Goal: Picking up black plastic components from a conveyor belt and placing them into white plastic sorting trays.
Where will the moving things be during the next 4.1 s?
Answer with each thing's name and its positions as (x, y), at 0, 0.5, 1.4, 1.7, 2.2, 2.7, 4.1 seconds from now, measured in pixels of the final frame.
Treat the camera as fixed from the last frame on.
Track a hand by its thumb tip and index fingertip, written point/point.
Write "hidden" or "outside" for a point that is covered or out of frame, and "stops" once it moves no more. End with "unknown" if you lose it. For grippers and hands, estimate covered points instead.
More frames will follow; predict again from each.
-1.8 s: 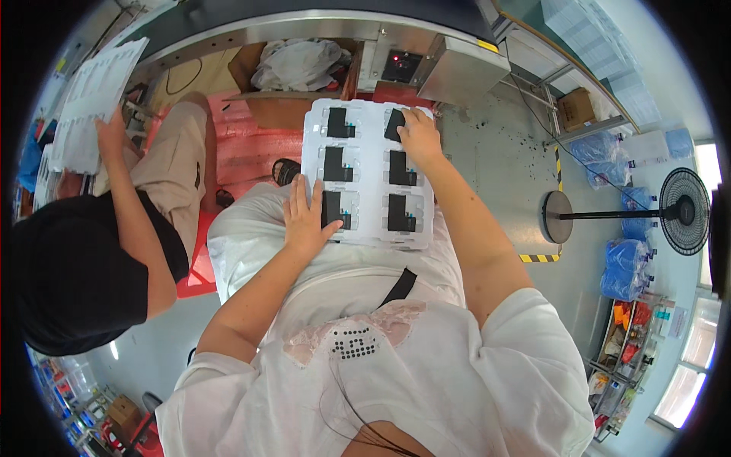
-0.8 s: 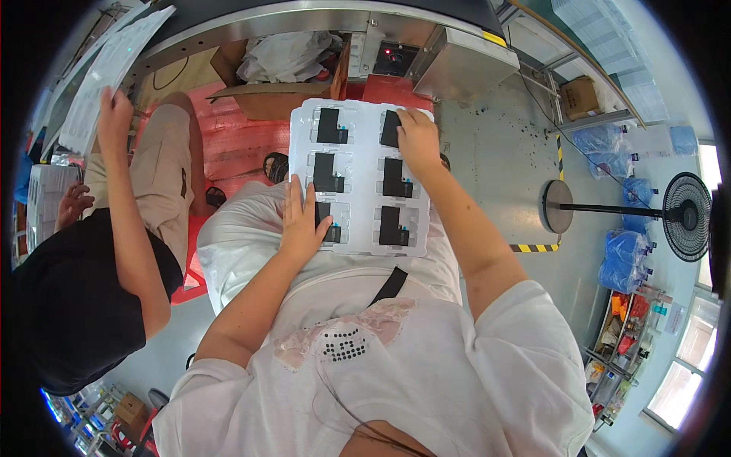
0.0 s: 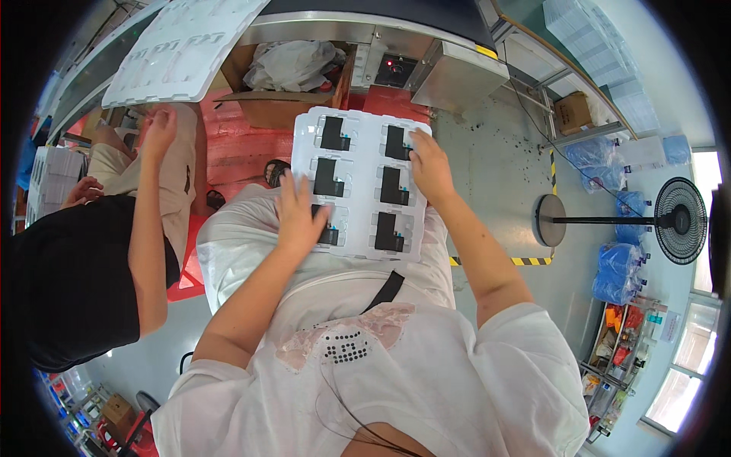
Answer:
white plastic tray: (180, 48) (210, 48) (371, 175) (369, 177) (365, 180) (363, 180) (365, 156)
left hand: (323, 204)/(301, 172) (186, 79)/(200, 70) (312, 209)/(295, 196) (311, 215)/(294, 208) (308, 216)/(291, 217) (306, 219)/(296, 230) (322, 204)/(309, 202)
right hand: (417, 156)/(410, 138) (431, 201)/(436, 193) (422, 185)/(430, 186) (419, 186)/(426, 191) (418, 188)/(429, 186) (423, 188)/(429, 195) (423, 222)/(421, 202)

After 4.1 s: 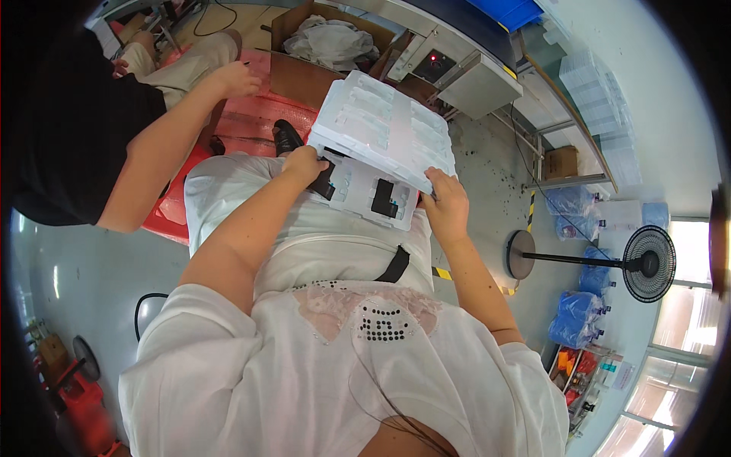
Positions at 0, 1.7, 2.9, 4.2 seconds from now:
white plastic tray: (385, 129) (408, 100) (376, 152) (374, 151)
left hand: (329, 165)/(315, 161) (296, 135)/(308, 156) (301, 174)/(287, 184) (304, 167)/(285, 165)
right hand: (426, 193)/(430, 173) (457, 168)/(458, 146) (406, 203)/(407, 205) (392, 192)/(409, 203)

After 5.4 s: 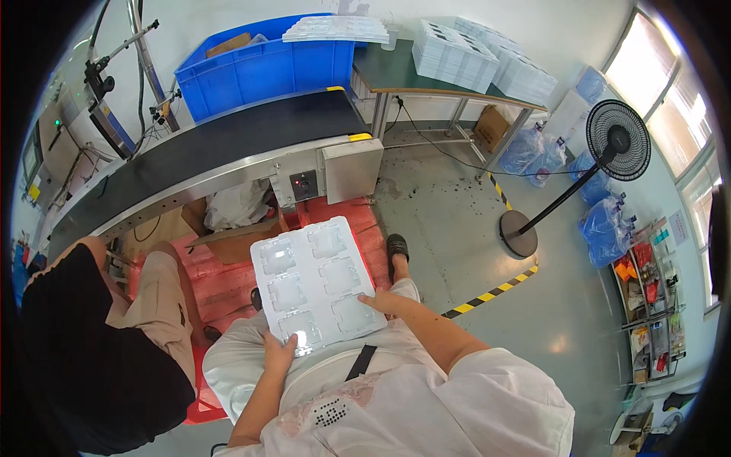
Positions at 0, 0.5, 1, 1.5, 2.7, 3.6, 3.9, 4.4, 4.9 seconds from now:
black plastic component: hidden hidden (136, 164) (136, 164) (243, 111) (328, 243) (324, 240) stops
black plastic component: hidden hidden hidden (112, 180) (112, 180) (190, 152) (237, 217) (283, 262) (281, 256)
left hand: (293, 335)/(272, 326) (292, 339)/(271, 328) (314, 337)/(291, 309) (313, 330)/(290, 306) (209, 228)/(206, 223) (206, 143)/(199, 138) (229, 217)/(221, 192) (277, 261)/(280, 237) (281, 259)/(275, 239)
right hand: (357, 296)/(378, 297) (357, 300)/(375, 307) (363, 296)/(379, 300) (375, 295)/(389, 288) (247, 114)/(267, 108) (329, 244)/(322, 235) (333, 274)/(330, 252) (330, 281)/(328, 257) (330, 282)/(327, 257)

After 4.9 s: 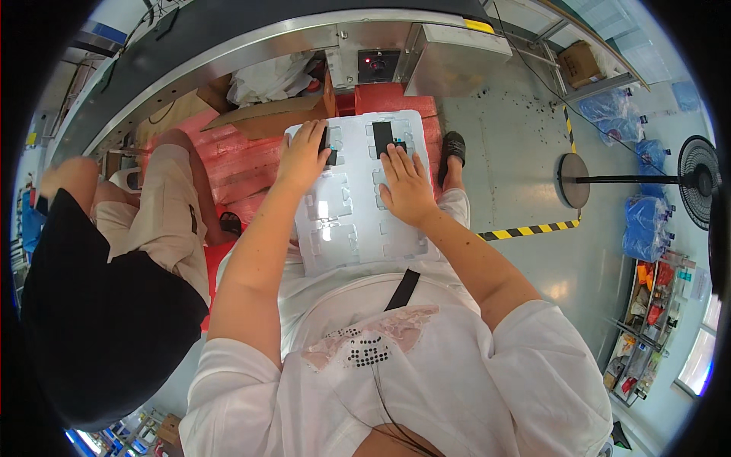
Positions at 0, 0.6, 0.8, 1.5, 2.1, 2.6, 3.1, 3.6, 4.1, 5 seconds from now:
black plastic component: hidden hidden hidden (370, 108) (394, 186) stops
black plastic component: (167, 23) (167, 23) (167, 23) (234, 80) (313, 153) (332, 206) (333, 203) (328, 198) stops
black plastic component: hidden hidden (98, 77) (98, 77) hidden hidden hidden hidden (527, 16) (393, 231)
black plastic component: hidden hidden hidden hidden hidden hidden hidden outside (318, 50) (333, 245)
left hand: (325, 150)/(320, 124) (312, 153)/(316, 138) (281, 78)/(281, 67) outside (292, 137)/(296, 127) (337, 203)/(336, 179) (339, 220)/(331, 191) (329, 172)/(320, 148) outside (331, 238)/(330, 225)
right hand: (383, 187)/(386, 156) (328, 59)/(329, 40) outside (393, 105)/(393, 97) (396, 180)/(389, 164) (406, 228)/(396, 208) (400, 215)/(389, 198) outside (525, 20)/(509, 15) (409, 248)/(384, 234)

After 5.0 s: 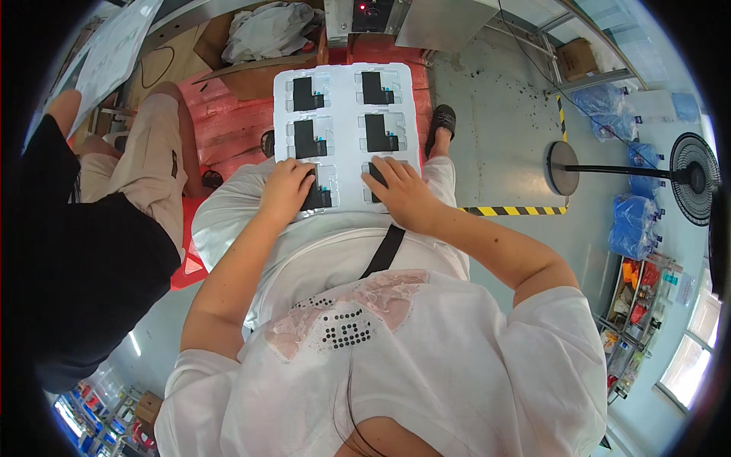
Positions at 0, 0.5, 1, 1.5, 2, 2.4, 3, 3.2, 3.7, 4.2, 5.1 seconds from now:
white plastic tray: (112, 51) (112, 51) (183, 24) (341, 143) (397, 126) (352, 141) (351, 138) stops
black plastic component: hidden hidden hidden hidden hidden hidden (134, 2) (134, 2) (134, 2) outside (377, 90)
black plastic component: hidden hidden hidden hidden hidden hidden hidden (86, 51) (86, 51) outside (308, 91)
left hand: (313, 183)/(313, 169) (302, 153)/(289, 131) (186, 80)/(199, 65) (277, 176)/(273, 180) (305, 175)/(288, 170) (286, 168)/(289, 169) (289, 160)/(285, 159) (293, 173)/(286, 170) (247, 104)/(239, 97) outside (305, 71)/(308, 67)
right hand: (392, 198)/(367, 180) (397, 210)/(385, 192) (400, 206)/(392, 186) (402, 138)/(411, 129) (454, 138)/(450, 142) (418, 147)/(433, 137) (409, 149)/(421, 157) (403, 163)/(423, 174) outside outside (375, 124)/(374, 99)

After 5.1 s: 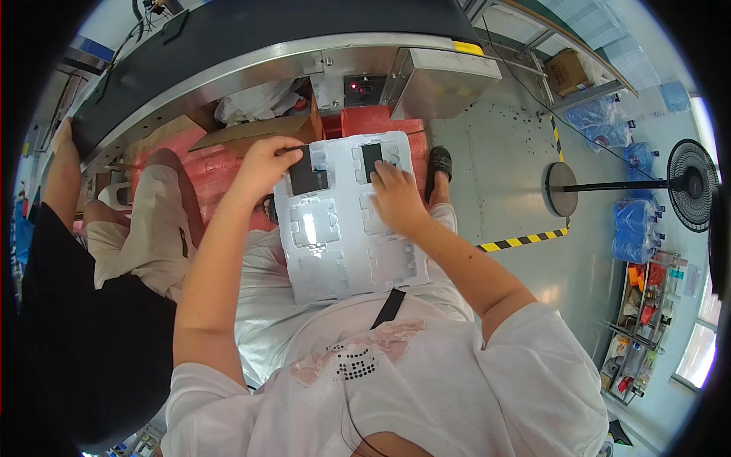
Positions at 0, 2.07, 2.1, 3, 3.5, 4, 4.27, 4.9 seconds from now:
black plastic component: (174, 27) (350, 156) (364, 181) (381, 212) stops
black plastic component: (103, 89) hidden hidden (319, 224) stops
black plastic component: hidden (155, 40) (155, 40) (155, 40) (155, 40) (155, 40) outside (393, 229)
black plastic component: hidden hidden hidden hidden hidden (216, 6) (216, 6) (276, 185)
left hand: (299, 154)/(301, 147) outside outside (318, 224)/(309, 198) (318, 234)/(291, 198) (326, 215)/(315, 183) (322, 22)/(311, 16) outside
right hand: (375, 196)/(371, 170) (375, 133)/(350, 113) (381, 159)/(360, 141) (387, 264)/(386, 229) (388, 263)/(388, 228) outside outside (403, 226)/(393, 209)

